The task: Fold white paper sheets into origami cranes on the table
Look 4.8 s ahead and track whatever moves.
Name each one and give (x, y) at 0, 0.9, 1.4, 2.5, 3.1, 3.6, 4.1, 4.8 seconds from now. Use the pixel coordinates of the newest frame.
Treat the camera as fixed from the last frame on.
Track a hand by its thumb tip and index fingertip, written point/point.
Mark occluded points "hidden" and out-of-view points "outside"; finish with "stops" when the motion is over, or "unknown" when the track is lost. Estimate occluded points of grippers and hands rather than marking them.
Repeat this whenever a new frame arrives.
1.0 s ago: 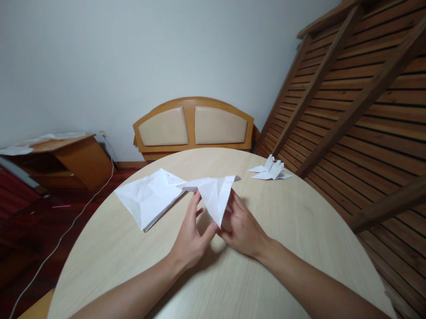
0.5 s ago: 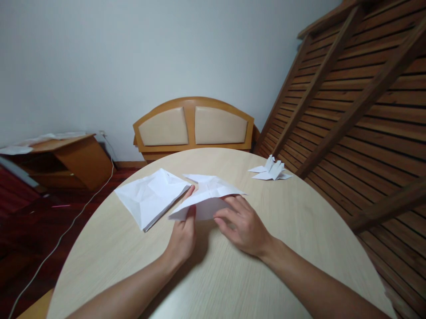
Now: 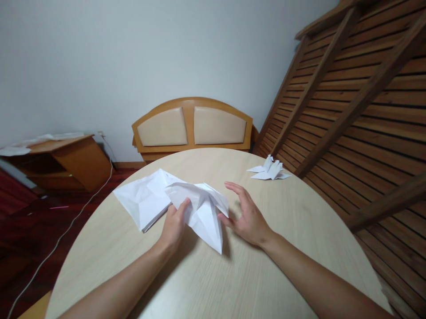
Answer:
creased white paper sheet: (202, 209) (211, 208) (212, 215) (207, 203) (210, 216) (161, 170) (154, 188) (154, 193)
white origami crane paper: (272, 173) (272, 173) (272, 173) (272, 173) (272, 173) (272, 173) (273, 170) (231, 183)
right hand: (218, 215)/(226, 186) (230, 204)/(234, 182) (233, 203)/(232, 197) (235, 189)/(241, 208) (237, 185)/(234, 194) (265, 176)/(266, 171) (261, 178)/(268, 171) (237, 177)/(239, 170)

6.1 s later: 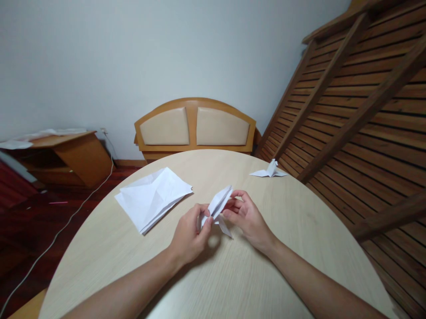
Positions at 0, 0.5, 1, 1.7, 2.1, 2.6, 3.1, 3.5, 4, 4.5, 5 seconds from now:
white origami crane paper: (218, 207) (218, 207) (212, 209) (213, 211) (217, 207) (217, 204) (210, 197) (201, 201) (199, 199) (213, 203) (220, 207)
left hand: (211, 217)/(210, 220) (209, 214)/(214, 219) (204, 208)/(208, 213) (210, 212)/(213, 220) (218, 219)/(214, 216) (211, 211)/(210, 212) (209, 208)/(202, 211) (207, 204)/(202, 207) (205, 203)/(198, 201) (215, 212)/(210, 210) (219, 222)/(218, 214)
right hand: (222, 211)/(228, 199) (209, 225)/(209, 216) (216, 214)/(218, 218) (218, 212)/(224, 207) (218, 212)/(218, 200) (213, 227)/(223, 199) (211, 220)/(211, 219) (214, 220)/(215, 221) (209, 228)/(213, 227) (218, 218)/(220, 204) (222, 216)/(225, 205)

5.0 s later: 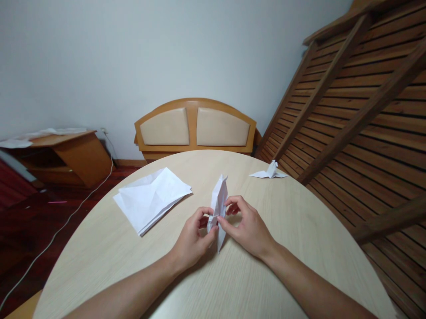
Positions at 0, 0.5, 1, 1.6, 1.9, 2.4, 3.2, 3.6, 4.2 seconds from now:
left hand: (218, 224)/(217, 216) (214, 218)/(213, 213) (215, 220)/(217, 216) (214, 219)/(218, 216) (212, 218)/(218, 215) (209, 214)/(211, 209) (214, 216)/(212, 211) (216, 219)/(217, 213) (212, 212)/(217, 218)
right hand: (221, 217)/(224, 207) (225, 209)/(223, 210) (220, 209)/(219, 206) (218, 212)/(221, 212) (219, 209)/(217, 214) (231, 199)/(231, 209) (224, 213)/(215, 210) (222, 217)/(214, 209) (228, 206)/(220, 202)

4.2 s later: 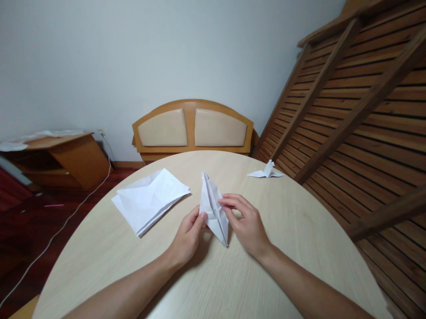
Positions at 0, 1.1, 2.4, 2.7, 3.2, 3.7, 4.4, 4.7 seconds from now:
left hand: (210, 212)/(215, 217) (203, 208)/(199, 206) (204, 222)/(213, 221) (204, 215)/(208, 211) (204, 210)/(206, 208) (197, 207)/(202, 207) (202, 214)/(203, 207) (205, 213)/(205, 213)
right hand: (225, 206)/(217, 201) (235, 196)/(239, 197) (224, 210)/(221, 212) (225, 211)/(221, 214) (224, 218)/(220, 224) (226, 214)/(216, 211) (219, 217)/(210, 206) (215, 217)/(221, 208)

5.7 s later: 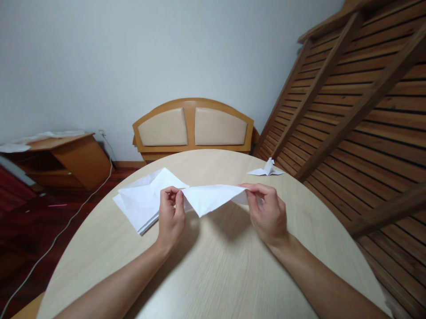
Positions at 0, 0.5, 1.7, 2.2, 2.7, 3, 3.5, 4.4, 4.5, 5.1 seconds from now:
white origami crane paper: (210, 197) (217, 194) (145, 194) (149, 196) stops
white origami crane paper: (268, 168) (268, 168) (267, 169) (267, 169) (225, 186) (213, 199) (221, 206) (222, 209) (223, 210) (223, 200)
left hand: (181, 191)/(180, 192) (176, 187)/(177, 184) (126, 179)/(120, 177) (144, 176)/(143, 171) (222, 207)/(213, 192) (218, 211)/(213, 205) (212, 212)/(213, 214) (213, 213)/(214, 215) (212, 212)/(213, 216) (209, 209)/(210, 211)
right hand: (246, 192)/(246, 188) (253, 181)/(265, 171) (269, 174)/(266, 171) (263, 174)/(264, 168) (230, 181)/(228, 175) (215, 202)/(217, 191) (226, 201)/(222, 190) (234, 194)/(231, 194) (237, 191)/(234, 191) (215, 214)/(226, 203)

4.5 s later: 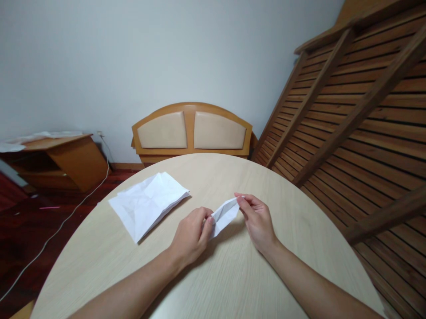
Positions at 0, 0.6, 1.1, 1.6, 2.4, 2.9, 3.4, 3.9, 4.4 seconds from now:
white origami crane paper: (223, 215) (223, 205) (213, 203) (205, 203) (213, 204) (215, 207) (217, 207) (217, 205) (219, 214)
left hand: (211, 217)/(213, 222) (209, 214)/(210, 217) (207, 212)/(205, 217) (199, 205)/(199, 210) (216, 218)/(211, 208) (205, 210)/(210, 206) (211, 214)/(221, 213) (200, 205)/(200, 197) (216, 216)/(212, 202)
right hand: (237, 197)/(234, 196) (215, 220)/(225, 208) (210, 219)/(210, 216) (205, 231)/(206, 234) (218, 217)/(219, 200) (226, 207)/(225, 200) (219, 209)/(221, 205) (227, 204)/(228, 206) (228, 201)/(226, 198)

